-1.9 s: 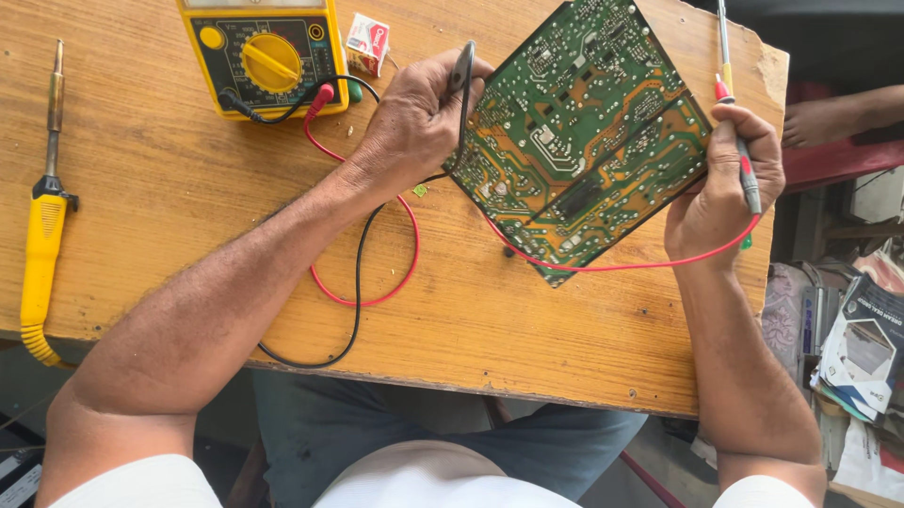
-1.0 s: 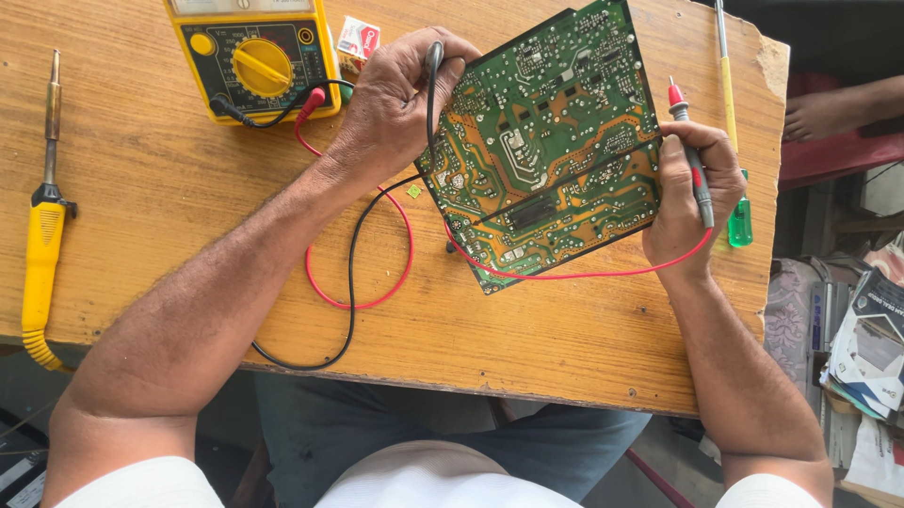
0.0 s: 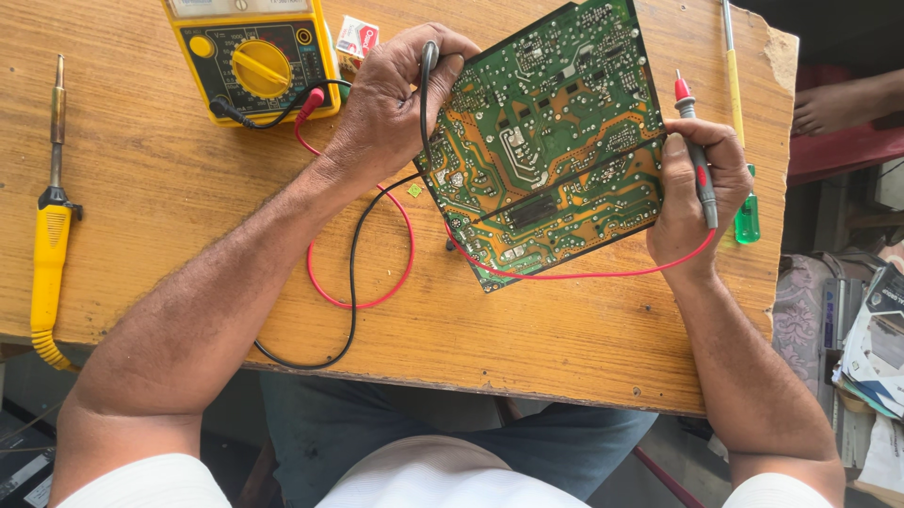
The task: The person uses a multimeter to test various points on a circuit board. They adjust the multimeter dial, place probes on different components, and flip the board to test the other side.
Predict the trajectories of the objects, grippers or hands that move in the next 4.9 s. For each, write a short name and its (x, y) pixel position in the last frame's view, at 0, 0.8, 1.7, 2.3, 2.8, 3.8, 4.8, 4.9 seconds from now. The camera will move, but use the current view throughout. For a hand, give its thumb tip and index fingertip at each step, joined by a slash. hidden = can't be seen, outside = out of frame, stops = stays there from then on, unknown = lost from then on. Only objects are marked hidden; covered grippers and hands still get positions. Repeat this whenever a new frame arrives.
green and brown circuit board: (541, 141) (546, 139) (522, 203) stops
red-tipped multimeter probe with red lead: (696, 155) (697, 156) (642, 177) (614, 209) (589, 218) (599, 413) (574, 219) (574, 218)
grey multimeter probe with black lead: (427, 61) (434, 57) (470, 115) (445, 95) (469, 119) (457, 128) (479, 138) (480, 138)
left hand: (463, 59)/(475, 64) (468, 59)/(479, 66) (463, 120)/(475, 115) (494, 109)/(493, 85) (509, 136)/(508, 120) (502, 147)/(498, 138) (514, 154)/(517, 134) (514, 154)/(516, 134)
right hand: (675, 141)/(668, 138) (676, 143)/(669, 143) (614, 159)/(622, 167) (602, 198)/(589, 156) (567, 205)/(569, 184) (598, 396)/(596, 371) (552, 204)/(554, 183) (552, 203)/(553, 182)

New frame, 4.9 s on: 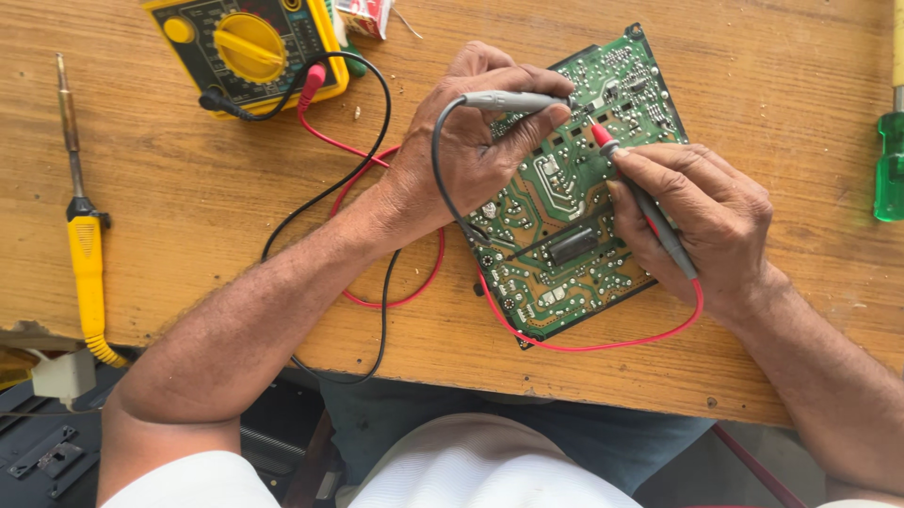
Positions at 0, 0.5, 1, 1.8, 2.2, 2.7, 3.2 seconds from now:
red-tipped multimeter probe with red lead: (646, 202) (645, 198) (644, 192) (650, 197) (657, 191) (655, 187) (655, 183)
grey multimeter probe with black lead: (518, 102) (525, 100) (536, 92) (523, 99) (518, 101) (526, 95) (533, 91)
right hand: (615, 181)/(618, 156) (616, 180)/(616, 153) (617, 172)/(615, 142) (623, 173)/(622, 148) (625, 172)/(629, 145) (628, 166)/(627, 138) (625, 161)/(629, 140)

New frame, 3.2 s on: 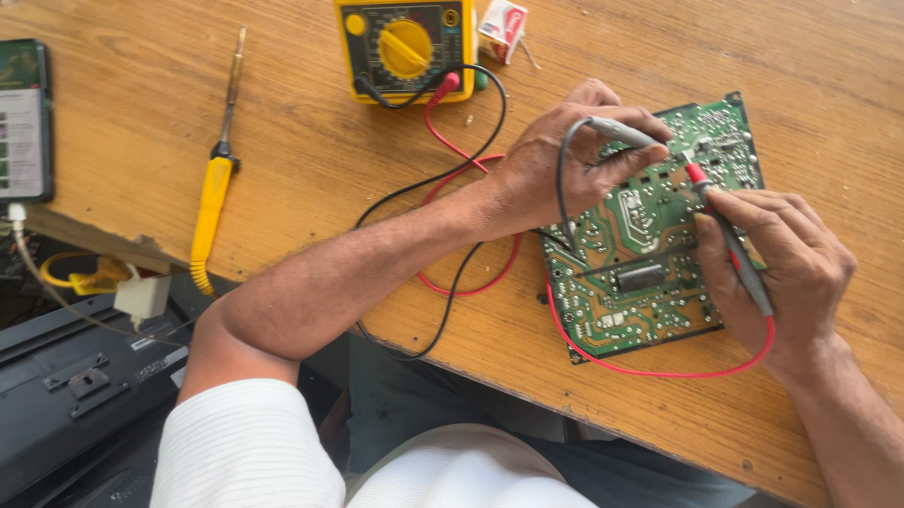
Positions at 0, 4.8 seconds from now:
red-tipped multimeter probe with red lead: (732, 240) (658, 350)
left hand: (663, 162)/(667, 137) (626, 117)/(631, 123)
right hand: (705, 215)/(713, 195) (613, 389)/(623, 320)

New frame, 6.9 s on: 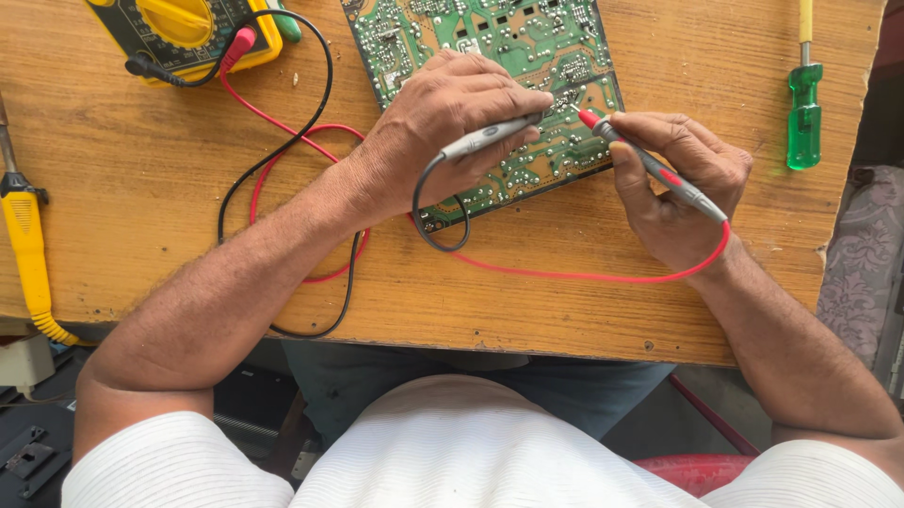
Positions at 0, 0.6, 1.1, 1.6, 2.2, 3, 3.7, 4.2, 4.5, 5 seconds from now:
grey multimeter probe with black lead: (493, 134) (498, 142) (501, 143) (503, 141) (505, 142) (496, 133) (445, 55) stops
left hand: (533, 135)/(546, 103) (532, 137)/(554, 102) (532, 139)/(556, 103) (532, 136)/(557, 101) (532, 137)/(557, 104) (534, 132)/(550, 95) (504, 72)/(514, 55) (503, 68)/(516, 51) (498, 69)/(512, 54) (498, 70)/(509, 59)

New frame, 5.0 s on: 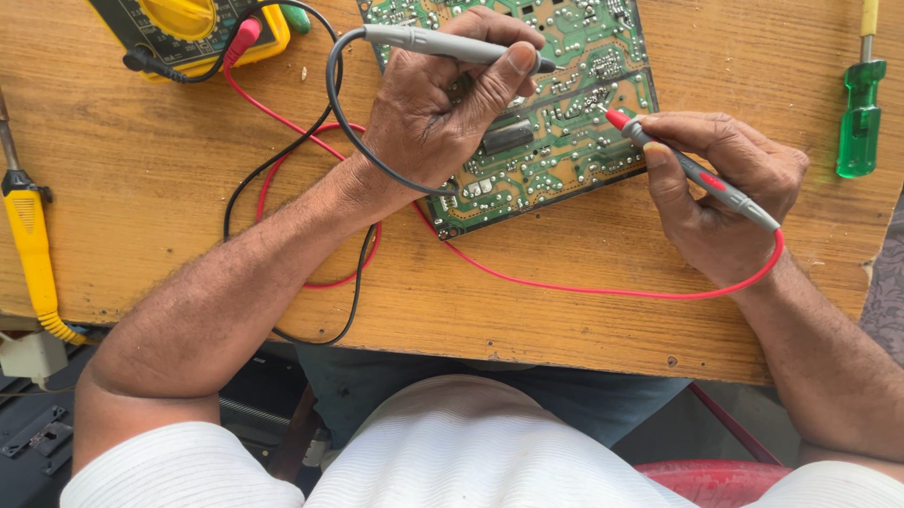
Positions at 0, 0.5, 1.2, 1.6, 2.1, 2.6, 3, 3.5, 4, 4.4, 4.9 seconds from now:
green and brown circuit board: (511, 78) (511, 78) (511, 78) (511, 78) (511, 78) (511, 78) (511, 78) (511, 78) (526, 81) stops
red-tipped multimeter probe with red lead: (694, 169) (695, 168) (698, 171) (697, 169) (699, 171) (699, 173) (699, 174) (699, 173) (701, 172) (699, 174) (723, 140)
left hand: (524, 67)/(535, 53) (517, 58)/(532, 41) outside/(431, 18) outside/(399, 49) outside/(399, 54) outside/(408, 59) outside/(411, 58) outside/(424, 52) outside/(463, 19) outside/(471, 7) outside/(441, 22)
right hand: (648, 142)/(652, 128) (649, 141)/(654, 130) (650, 142)/(656, 131) (651, 143)/(657, 131) (660, 143)/(659, 131) (653, 145)/(659, 131) (653, 146)/(658, 133) (652, 146)/(658, 135) (664, 143)/(661, 136) (657, 146)/(660, 136) (692, 116)/(685, 102)

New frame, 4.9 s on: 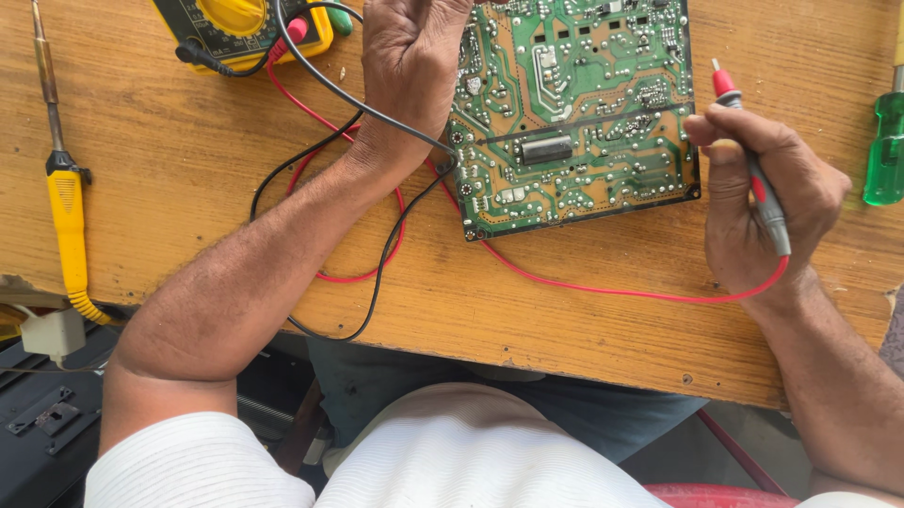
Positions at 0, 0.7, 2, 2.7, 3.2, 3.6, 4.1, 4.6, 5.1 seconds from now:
green and brown circuit board: (568, 96) (579, 104) (581, 101) (584, 105) (654, 38) (665, 21) (607, 18) (540, 32) (514, 66)
red-tipped multimeter probe with red lead: (753, 164) (728, 161) (617, 175) (552, 208) (712, 211) (892, 105) (828, 96) (726, 114) (687, 143)
grey multimeter probe with black lead: hidden hidden (391, 12) outside outside outside outside hidden hidden
left hand: outside/(478, 33) outside/(498, 1) (460, 14)/outside outside outside outside outside outside/(403, 22) outside/(401, 18)
right hand: (723, 138)/(716, 124) (698, 134)/(717, 87) (575, 142)/(573, 130) (515, 252)/(514, 183) (663, 182)/(677, 122) (828, 109)/outside (796, 92)/(836, 27) (705, 70)/(712, 82) (657, 90)/(671, 95)

